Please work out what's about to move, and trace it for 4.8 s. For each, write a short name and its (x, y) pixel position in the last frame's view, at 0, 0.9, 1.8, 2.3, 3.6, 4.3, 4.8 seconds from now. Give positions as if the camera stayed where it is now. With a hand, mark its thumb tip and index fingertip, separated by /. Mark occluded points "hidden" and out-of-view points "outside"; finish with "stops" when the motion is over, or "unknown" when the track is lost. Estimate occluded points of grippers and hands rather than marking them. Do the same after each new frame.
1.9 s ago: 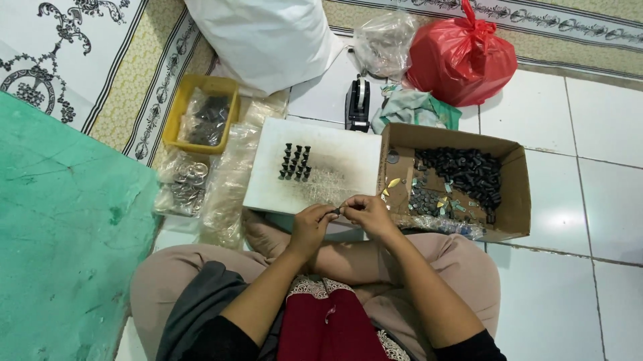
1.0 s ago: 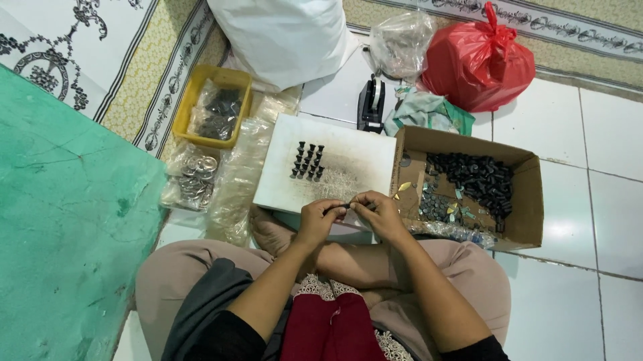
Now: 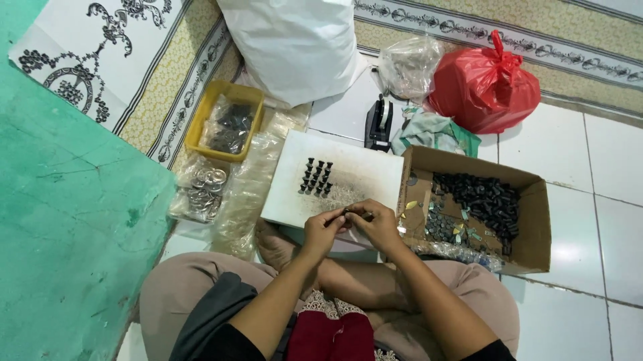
small black plastic knob: (347, 213) (333, 177) (332, 183) stops
left hand: (344, 218)/(344, 209) (344, 216)/(346, 210) (435, 216)/(433, 211) (433, 199)/(434, 191) (348, 218)/(352, 213) stops
right hand: (348, 214)/(349, 208) (334, 180)/(334, 175) (448, 201)/(449, 194) (443, 197)/(442, 189) (355, 218)/(354, 218) (359, 215)/(358, 214) (359, 218)/(359, 216)

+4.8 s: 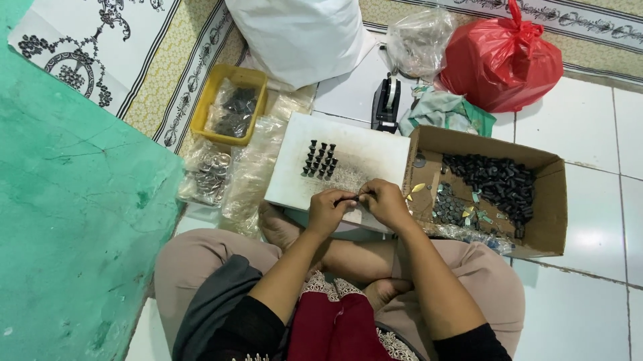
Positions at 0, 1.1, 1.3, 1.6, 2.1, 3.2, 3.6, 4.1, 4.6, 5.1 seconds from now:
small black plastic knob: (357, 198) (356, 176) (349, 162) (341, 154) (339, 155) stops
small black plastic knob: hidden hidden hidden hidden hidden hidden hidden hidden (384, 195) (340, 207)
left hand: (354, 200)/(354, 194) (346, 192)/(348, 182) (348, 194)/(351, 187) (350, 195)/(352, 188) (351, 197)/(352, 189) (444, 195)/(446, 190) (435, 187)/(437, 176) (444, 185)/(448, 171) (384, 200)/(385, 194) (339, 210)/(339, 206)
right hand: (361, 198)/(362, 196) (357, 180)/(360, 176) (349, 163)/(352, 158) (343, 155)/(344, 149) (343, 157)/(344, 151) (449, 187)/(452, 176) (449, 177)/(449, 168) (452, 175)/(451, 174) (390, 200)/(388, 192) (346, 208)/(346, 206)

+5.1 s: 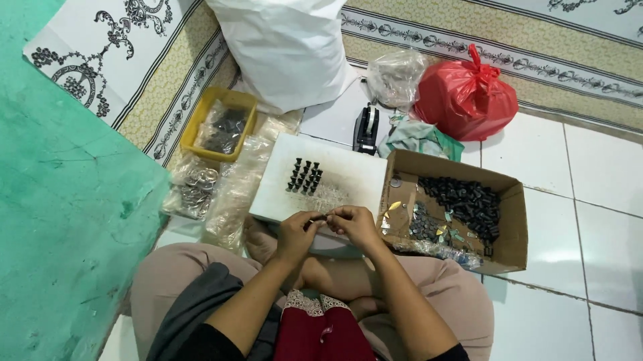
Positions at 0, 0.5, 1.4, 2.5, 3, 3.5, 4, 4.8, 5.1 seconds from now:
small black plastic knob: (323, 218) (326, 217) (325, 214) (327, 217) (330, 217) (329, 213) (332, 174) (326, 167) (325, 166)
left hand: (323, 220)/(322, 216) (326, 220)/(325, 214) (325, 219)/(324, 213) (326, 221)/(327, 214) (327, 222)/(328, 214) (328, 216)/(326, 207) (336, 220)/(338, 210) stops
right hand: (329, 219)/(329, 217) (331, 215)/(332, 213) (331, 214)/(331, 213) (331, 218)/(332, 213) (331, 217)/(333, 212) (332, 217)/(335, 212) (337, 176)/(339, 171) (332, 169)/(331, 163) (332, 168)/(331, 163)

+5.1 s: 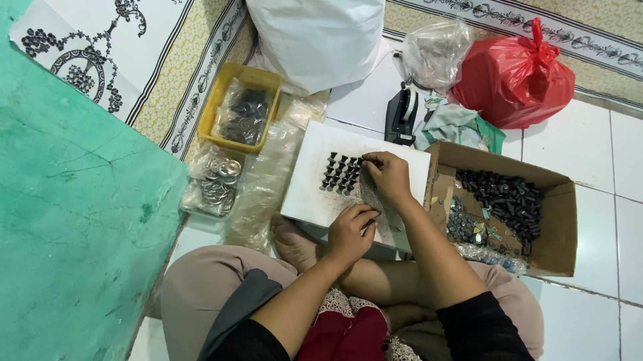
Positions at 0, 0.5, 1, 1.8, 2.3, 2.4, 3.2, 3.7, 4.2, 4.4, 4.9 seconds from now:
small black plastic knob: hidden hidden hidden (464, 201) (463, 191) (457, 185) (374, 231) (357, 217) (361, 218) (362, 219) (361, 224)
small dark round disc: hidden hidden hidden hidden hidden hidden hidden (395, 213) (367, 219) (367, 220) hidden
left hand: (374, 222)/(376, 214) (375, 220)/(379, 213) (391, 235)/(398, 228) (463, 205)/(460, 198) (471, 194)/(464, 187) (462, 185)/(461, 180) (377, 232)/(367, 222) (355, 220)/(352, 210) (355, 216)/(354, 212) stops
right hand: (367, 162)/(366, 156) (374, 164)/(372, 156) (496, 213)/(502, 205) (476, 209)/(477, 211) (470, 199)/(469, 196) (470, 203)/(473, 198) (464, 206)/(463, 202) (394, 217)/(395, 210) (368, 218)/(373, 215) (371, 218)/(373, 218) (370, 224)/(369, 221)

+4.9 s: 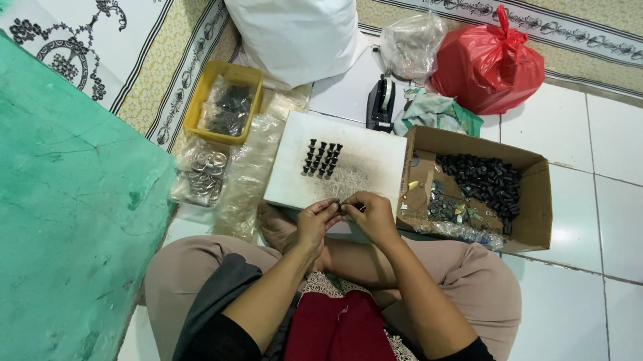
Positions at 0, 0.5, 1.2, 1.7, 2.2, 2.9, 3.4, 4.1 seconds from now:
small black plastic knob: (339, 207) (343, 207) (342, 199) (343, 175) (340, 175) stops
left hand: (337, 204)/(337, 200) (341, 207)/(340, 202) (338, 199)/(337, 196) (339, 201)/(339, 189) (338, 202)/(340, 195) (382, 223)/(391, 214) (448, 205)/(453, 201) (449, 193)/(453, 170)
right hand: (347, 206)/(346, 203) (346, 210)/(347, 204) (338, 205)/(343, 196) (345, 178)/(346, 171) (341, 180)/(342, 172) (451, 191)/(450, 181) (468, 193)/(472, 192) (442, 184)/(443, 182)

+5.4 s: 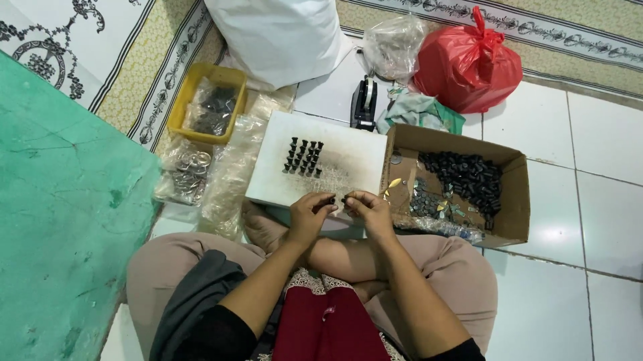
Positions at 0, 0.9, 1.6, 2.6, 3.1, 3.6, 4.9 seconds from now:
small black plastic knob: (331, 201) (335, 202) (340, 202) (334, 201) (332, 167) (327, 166) (312, 173)
left hand: (335, 203)/(333, 192) (334, 206)/(328, 191) (337, 207)/(328, 194) (336, 205)/(325, 192) (332, 203)/(328, 193) (331, 202)/(328, 194) (423, 194)/(423, 187)
right hand: (346, 201)/(346, 199) (341, 200)/(340, 201) (341, 200)/(343, 197) (333, 206)/(335, 198) (331, 165)/(332, 160) (328, 168)/(327, 161) (451, 192)/(451, 195)

